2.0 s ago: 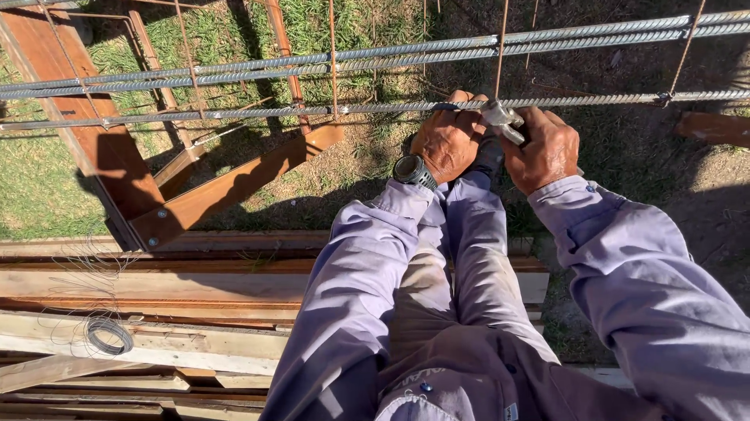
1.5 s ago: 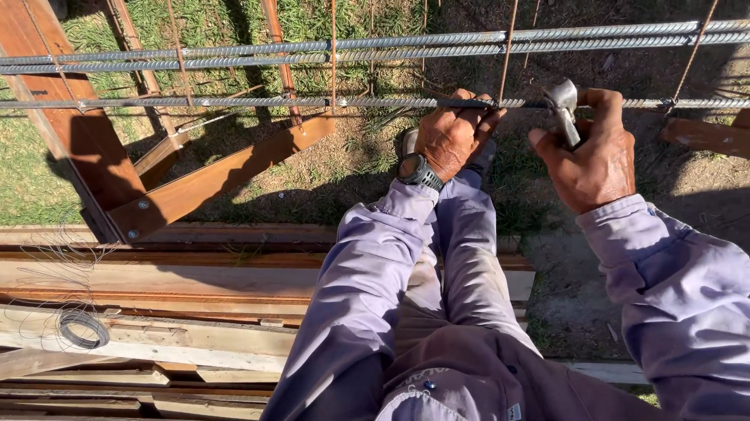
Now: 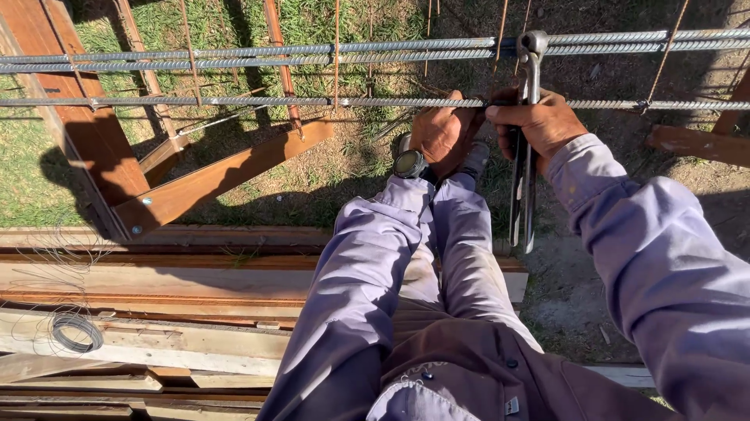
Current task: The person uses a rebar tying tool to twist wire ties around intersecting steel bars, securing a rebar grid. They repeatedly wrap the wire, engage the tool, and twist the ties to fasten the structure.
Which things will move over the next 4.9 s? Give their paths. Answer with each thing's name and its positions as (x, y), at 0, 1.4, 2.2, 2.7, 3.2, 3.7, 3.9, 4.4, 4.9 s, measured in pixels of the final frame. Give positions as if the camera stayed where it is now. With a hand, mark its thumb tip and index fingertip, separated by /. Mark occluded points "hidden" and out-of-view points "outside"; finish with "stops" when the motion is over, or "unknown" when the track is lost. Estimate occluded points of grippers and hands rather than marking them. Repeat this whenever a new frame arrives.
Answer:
long steel tying pincers: (529, 134) (489, 75) (553, 186) (486, 220) (478, 201) (462, 201) (462, 198) (464, 210) (461, 196)
bundle of cut tie wires: hidden (404, 260) (415, 251) (406, 253) (411, 256) (417, 263) (426, 271) (450, 284) (455, 252)
single piece of tie wire: (483, 103) (452, 96) (484, 102) stops
left hand: (477, 115)/(467, 108) (459, 125)/(461, 126) (474, 128)/(487, 113) (477, 125)/(485, 114) (478, 127)/(471, 133) (471, 128)/(467, 137) (470, 124)/(462, 123) (519, 150)/(490, 171) (493, 73)/(490, 94)
right hand: (483, 111)/(493, 102) (468, 107)/(477, 100) (523, 204)/(520, 212) (473, 234)/(476, 212) (460, 216)/(459, 202) (423, 229)/(438, 223) (417, 229)/(435, 230) (433, 240)/(455, 227) (425, 245)/(441, 252)

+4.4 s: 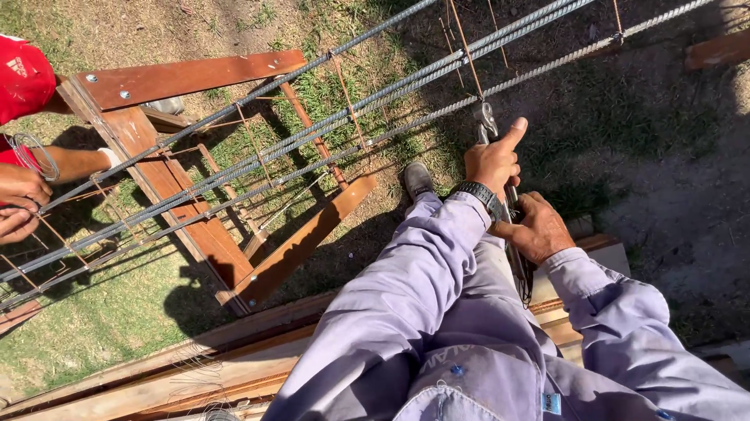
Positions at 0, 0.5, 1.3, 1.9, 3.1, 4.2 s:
long steel tying pincers: (504, 191) (499, 180) (504, 163) (502, 158) (528, 158) (600, 133)
bundle of cut tie wires: (519, 260) (513, 231) hidden hidden (527, 135) (545, 281)
left hand: (525, 120)/(511, 149) (477, 73)/(486, 90) (543, 155)/(514, 164) (546, 151)/(528, 174) (573, 172)/(563, 180) (571, 235)/(568, 234)
right hand: (489, 227)/(505, 210) (484, 234)/(500, 236) (516, 214)/(520, 211) (516, 240)/(526, 226) (535, 227)/(565, 215) (622, 196)/(620, 213)

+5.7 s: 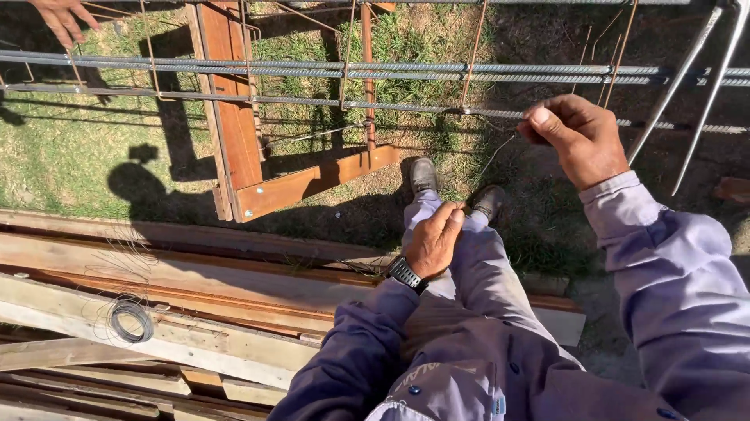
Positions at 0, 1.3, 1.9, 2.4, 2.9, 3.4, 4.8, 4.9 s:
single piece of tie wire: (498, 150) (464, 115) (469, 118) (477, 104) (470, 114) (470, 123) stops
left hand: (458, 213)/(466, 216) (456, 131)/(465, 114) (470, 130)/(474, 122) (475, 130)/(472, 131) (474, 132)/(471, 123) (475, 120)/(459, 134) (472, 128)/(466, 125) (469, 126)/(465, 123)
right hand: (532, 109)/(529, 119) (471, 105)/(475, 111) (468, 98)/(477, 109) (485, 70)/(501, 69) (477, 105)/(500, 120) (485, 139)/(490, 138) (481, 102)/(490, 109) (483, 102)/(490, 106)

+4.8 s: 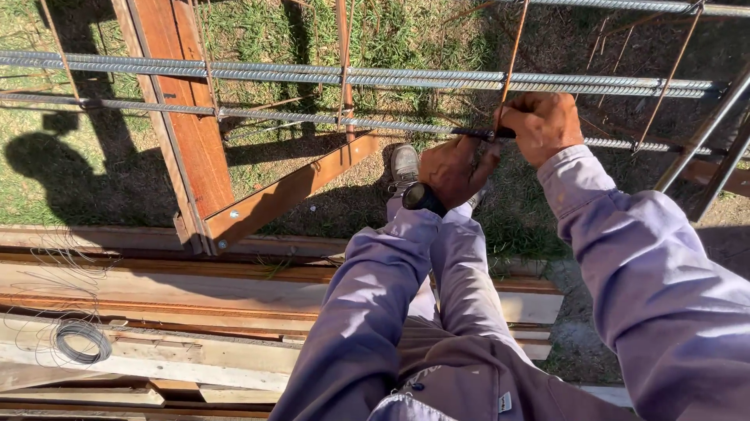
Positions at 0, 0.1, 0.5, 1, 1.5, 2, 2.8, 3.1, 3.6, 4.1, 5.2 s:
long steel tying pincers: (715, 132) (715, 132) (715, 132) (715, 132) (715, 132) (715, 132) (715, 132) (710, 115) (705, 95) (663, 242) (488, 229)
bundle of cut tie wires: hidden hidden hidden hidden hidden hidden (479, 248) (483, 242) (455, 249) (468, 227) (455, 235)
single piece of tie wire: (493, 134) (491, 134) (488, 135) (478, 137) (475, 135) (472, 130) (478, 136) (495, 140) (486, 135) (486, 133) (484, 129)
left hand: (491, 149)/(482, 142) (489, 146)/(481, 140) (487, 145)/(480, 139) (483, 150)/(476, 141) (493, 175)/(464, 144) (527, 173)/(487, 162) (468, 181)/(491, 148) (506, 183)/(490, 142) (485, 168)/(481, 138) (486, 162)/(491, 153) (488, 170)/(463, 154)
right hand: (493, 109)/(501, 116) (499, 113)/(506, 116) (511, 114)/(498, 122) (488, 138)/(496, 129) (480, 135)/(495, 130) (469, 127)/(482, 119) (474, 133)/(485, 125) (593, 151)/(631, 117) (629, 160)/(667, 151) (610, 286)/(586, 276) (469, 264)/(470, 234)

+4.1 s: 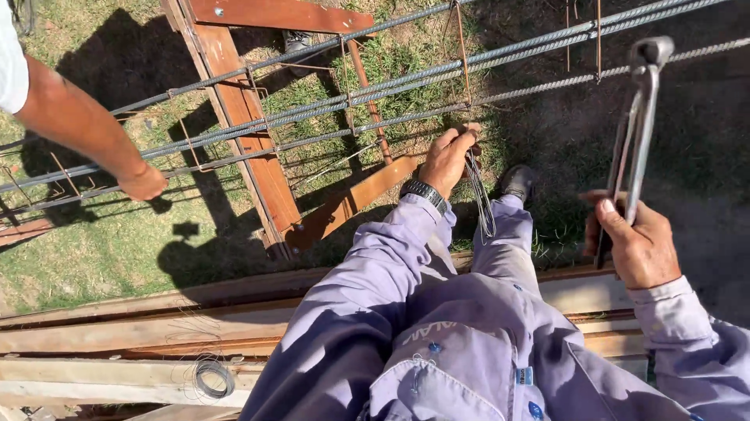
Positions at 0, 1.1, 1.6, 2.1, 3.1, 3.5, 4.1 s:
long steel tying pincers: (632, 146) (491, 183) (496, 179) (499, 174) (490, 190) stops
bundle of cut tie wires: (479, 191) (475, 203) (474, 197) (478, 155) (489, 195) (495, 207) (495, 158)
left hand: (476, 133)/(483, 126) (481, 139)/(468, 138) (493, 137)/(480, 147) (523, 151)/(477, 152) (454, 109)/(481, 113) (477, 82)/(474, 115) (514, 149)/(489, 161)
right hand: (603, 199)/(586, 200) (482, 217)/(482, 196) (481, 216)/(495, 224) (502, 215)/(510, 211) (472, 254)/(476, 256) (473, 255)/(491, 251) (485, 245)/(490, 244)

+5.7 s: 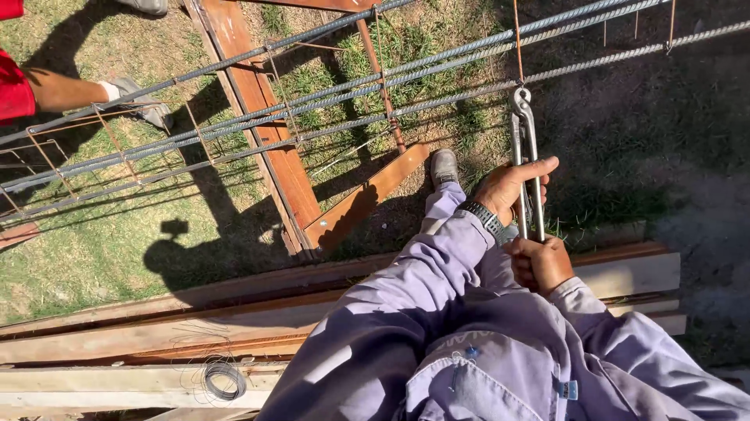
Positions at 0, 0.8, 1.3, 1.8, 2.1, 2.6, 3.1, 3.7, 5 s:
long steel tying pincers: (527, 164) hidden hidden hidden hidden (634, 3) (634, 3) (634, 3) hidden
bundle of cut tie wires: (524, 205) (551, 112) (486, 169) (526, 187) (556, 196) (534, 230) (501, 281) hidden hidden
single piece of tie wire: hidden hidden hidden (539, 150) (567, 170) (580, 192) (558, 238) (476, 254) (386, 119)
left hand: (558, 163)/(539, 171) (559, 143)/(566, 132) (488, 183)/(483, 152) (521, 199)/(519, 209) (547, 213)/(543, 207) (517, 240)/(531, 247) (457, 217)/(468, 263) (422, 283)/(412, 281) (396, 159)/(403, 155)

